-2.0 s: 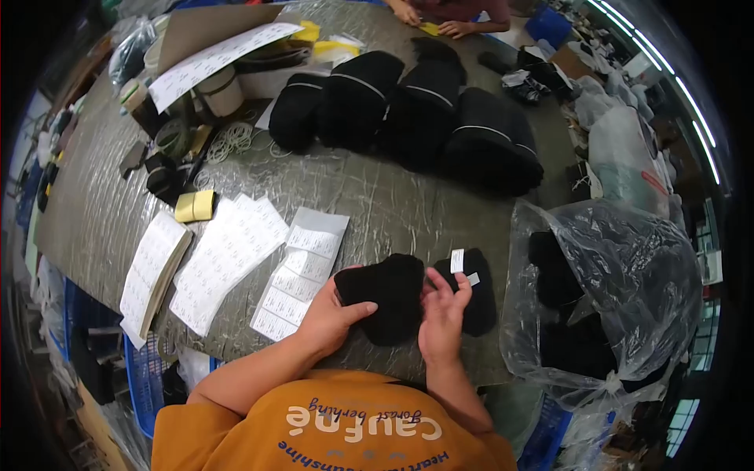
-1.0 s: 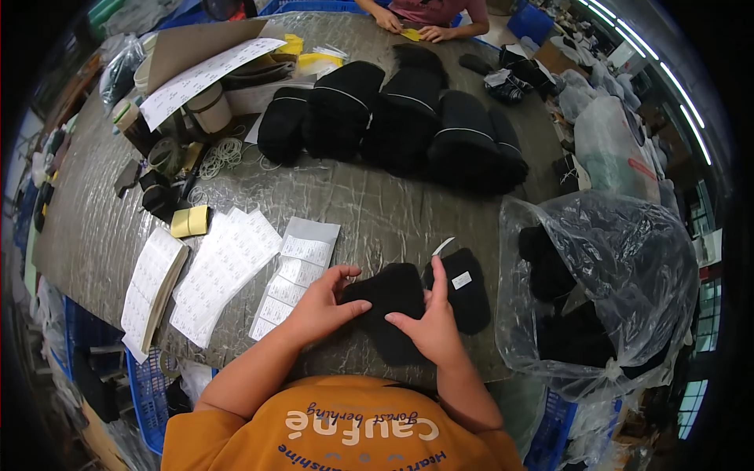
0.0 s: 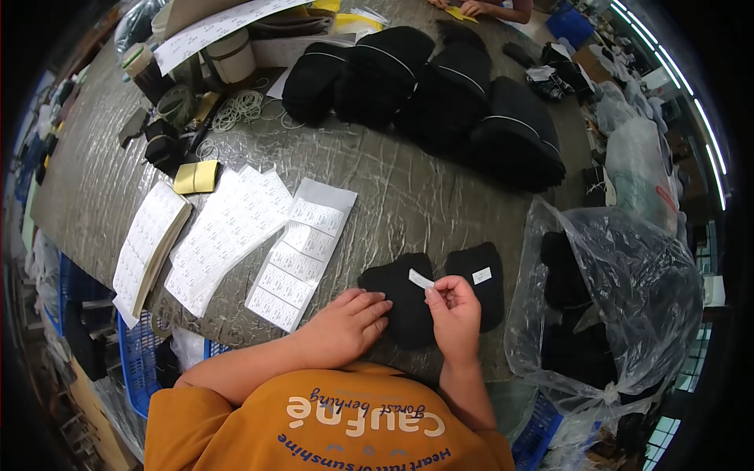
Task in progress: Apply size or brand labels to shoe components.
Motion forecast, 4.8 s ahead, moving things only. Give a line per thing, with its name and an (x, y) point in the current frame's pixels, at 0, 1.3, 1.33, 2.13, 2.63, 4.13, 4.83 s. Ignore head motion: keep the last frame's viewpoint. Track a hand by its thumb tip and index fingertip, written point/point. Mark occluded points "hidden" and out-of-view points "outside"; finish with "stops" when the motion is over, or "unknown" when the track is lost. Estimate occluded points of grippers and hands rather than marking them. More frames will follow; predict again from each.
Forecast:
black fabric shoe piece: (401, 297) (401, 297) (401, 297) (401, 297) (401, 297) (474, 285) (481, 287)
small white label: (421, 279) (400, 288) (400, 288) (399, 285) (400, 283) (467, 275) (455, 279)
left hand: (372, 335)/(381, 319) (374, 338)/(385, 322) (374, 338)/(385, 322) (371, 337)/(391, 308) (373, 334)/(392, 304) (383, 342)/(398, 316) (427, 334)/(445, 297)
right hand: (427, 289)/(434, 286) (410, 286)/(412, 290) (410, 286)/(412, 289) (406, 289)/(415, 283) (407, 281)/(422, 272) (475, 284)/(495, 272) (459, 276)/(463, 272)

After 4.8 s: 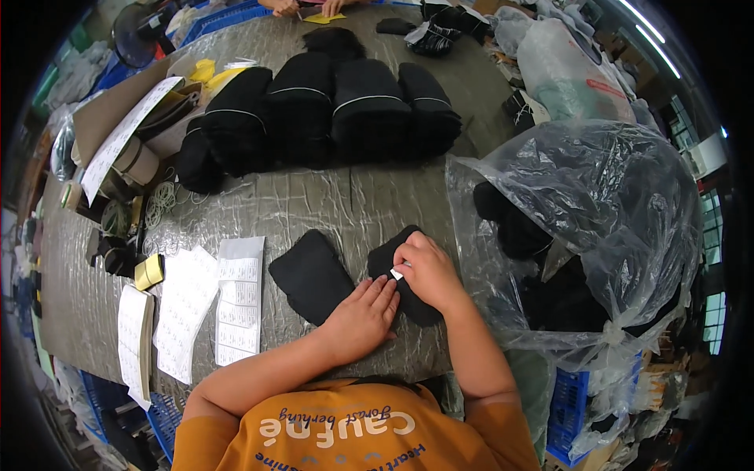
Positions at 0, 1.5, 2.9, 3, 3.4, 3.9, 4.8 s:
thick stack of black fabric shoe pieces: (313, 277) (313, 277) (313, 277) (313, 277) (313, 277) (327, 284) (316, 284)
small stack of labeled black shoe pieces: (406, 278) (406, 278) (386, 267) (388, 271) (412, 275) stops
black fabric shoe piece: (406, 278) (406, 278) (386, 270) (388, 274) (412, 275) stops
small white label: (397, 273) (407, 261) (389, 279) (384, 284) (408, 263) (409, 256) (414, 258)
left hand: (390, 336)/(393, 295) (402, 319)/(401, 275) (368, 285)/(358, 232) (378, 288)/(371, 236) (347, 276)/(339, 228) (301, 283)/(278, 247) (343, 300)/(346, 265)
right hand: (400, 269)/(401, 263) (408, 255)/(428, 238) (398, 283)/(406, 254) (397, 285)/(400, 259) (407, 274)/(422, 238) (410, 269)/(431, 233) (415, 265)/(418, 255)

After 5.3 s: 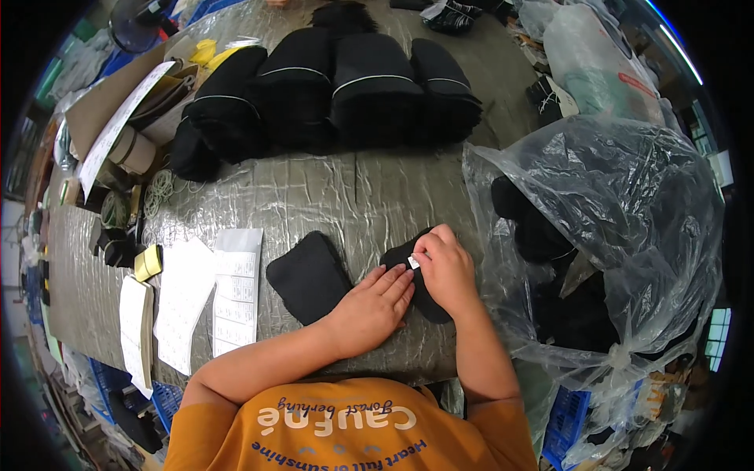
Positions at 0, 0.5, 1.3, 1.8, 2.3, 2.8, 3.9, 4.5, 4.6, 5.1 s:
thick stack of black fabric shoe pieces: (310, 277) (310, 277) (310, 277) (325, 295) (329, 306) (337, 318) (316, 329) stops
narrow sheet of white labels: (237, 292) (237, 292) (237, 292) (237, 292) (237, 292) (237, 292) (252, 328) (277, 334) (280, 335) (251, 352)
left hand: (398, 325)/(408, 287) (403, 325)/(411, 284) (347, 288)/(348, 254) (308, 286)/(296, 253) (319, 315)/(320, 258) (292, 301)/(273, 259) (249, 320)/(243, 305) (268, 315)/(259, 312) (268, 316)/(262, 315) (314, 371)/(312, 361)
right hand: (414, 257)/(421, 254) (414, 256)/(420, 247) (427, 267)/(443, 252) (340, 320)/(353, 270) (354, 330)/(365, 286) (351, 333)/(365, 299) (279, 324)/(272, 297) (307, 320)/(311, 300) (313, 320)/(317, 310) (365, 298)/(368, 297)

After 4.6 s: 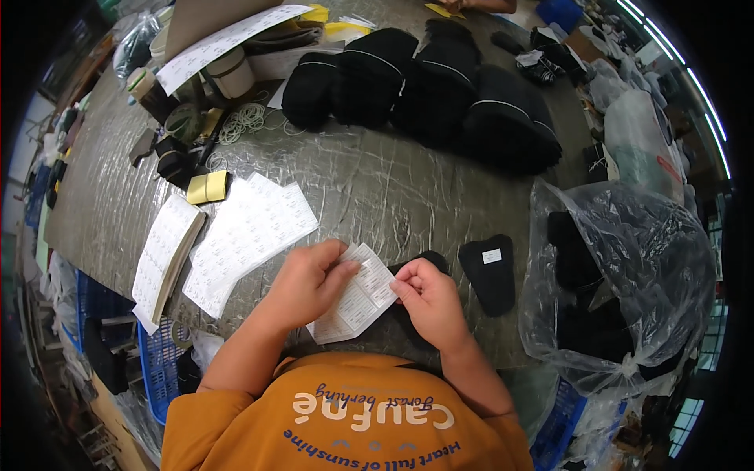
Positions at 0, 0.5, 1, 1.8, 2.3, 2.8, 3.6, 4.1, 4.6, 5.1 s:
black fabric shoe piece: hidden (416, 297) (416, 297) (416, 297) (416, 297) (422, 296) (488, 274) stops
small white label: hidden (428, 283) (417, 293) (414, 288) (414, 284) (415, 282) (486, 258) stops
narrow sheet of white labels: (352, 294) (308, 307) (314, 306) (315, 306) (319, 301) (325, 296) (357, 310) (362, 304) (359, 309) (317, 309)
left hand: (350, 271)/(342, 269) (374, 338)/(373, 328) (383, 335)/(381, 325) (384, 332)/(384, 322) (389, 329)/(388, 318) (390, 317)/(391, 309) (368, 284)/(356, 288) (367, 279)/(352, 285) (363, 297)/(350, 295) (384, 331)/(373, 320)
right hand: (390, 287)/(397, 278) (438, 279)/(441, 279) (426, 291)/(429, 292) (423, 287)/(429, 284) (427, 282)/(441, 273) (436, 279)/(446, 275) (417, 298)/(427, 272) (408, 292)/(413, 287) (411, 293)/(416, 293) (420, 278)/(421, 280)

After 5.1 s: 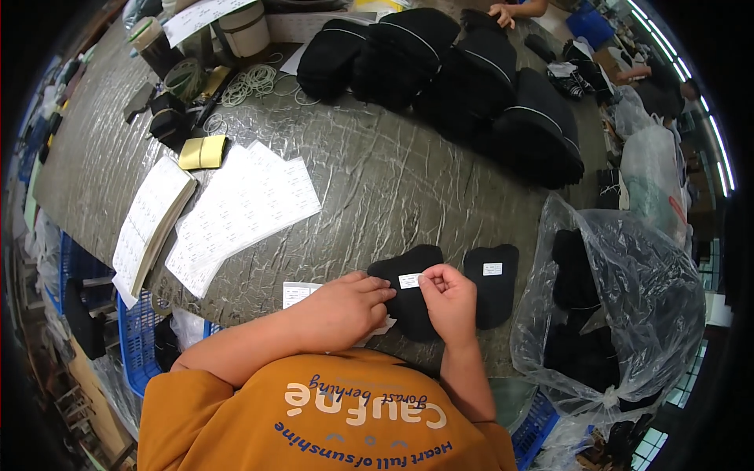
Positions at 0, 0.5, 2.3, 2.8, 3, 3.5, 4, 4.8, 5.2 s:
black fabric shoe piece: (409, 291) (409, 291) (409, 291) (409, 291) (409, 291) (409, 291) (424, 288) (490, 286) (424, 293)
small white label: (410, 280) (409, 278) (406, 275) (407, 275) (407, 274) (408, 272) (419, 266) (487, 268) (413, 274)
narrow sheet of white labels: (309, 298) (306, 301) (306, 300) (306, 298) (307, 296) (308, 290) (303, 288) (351, 316) (333, 213)
left hand: (377, 329)/(366, 315) (378, 330)/(367, 317) (372, 329)/(370, 317) (374, 327)/(371, 316) (377, 326)/(370, 313) (380, 320)/(374, 309) (370, 322)/(369, 310) (384, 308)/(382, 300) (336, 206)/(339, 187)
right hand: (420, 277)/(420, 279) (420, 276)/(420, 279) (416, 276)/(422, 271) (417, 274)/(434, 264) (415, 273)/(434, 262) (429, 274)/(445, 257) (445, 268)/(451, 267) (510, 273)/(516, 264) (445, 268)/(448, 256)

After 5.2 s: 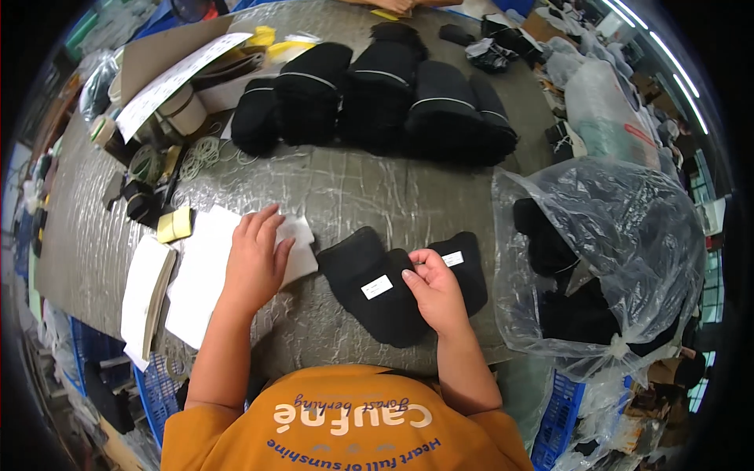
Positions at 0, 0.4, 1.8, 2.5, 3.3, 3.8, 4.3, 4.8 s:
small stack of labeled black shoe pieces: (461, 271) (461, 271) (461, 271) (461, 271) (461, 271) (461, 271) (461, 271) (444, 279)
black fabric shoe piece: (386, 300) (382, 304) (384, 302) (384, 302) (389, 299) (409, 291) (452, 277) (443, 280)
small white label: (376, 286) (372, 283) (380, 286) (377, 284) (374, 279) (400, 274) (449, 261) (438, 268)
narrow sheet of white labels: (291, 251) (268, 257) stops
left hand: (287, 244)/(284, 227) (352, 337)/(361, 315) (357, 333)/(364, 315) (362, 342)/(370, 308) (383, 351)/(381, 289) (358, 329)/(357, 292) (348, 319)/(353, 299) (373, 307)/(383, 280)
right hand: (404, 272)/(404, 260) (387, 285)/(395, 274) (390, 280)/(392, 282) (387, 279)/(398, 275) (396, 283)/(407, 264) (424, 273)/(428, 269) (471, 266)/(476, 259) (448, 287)/(469, 268)

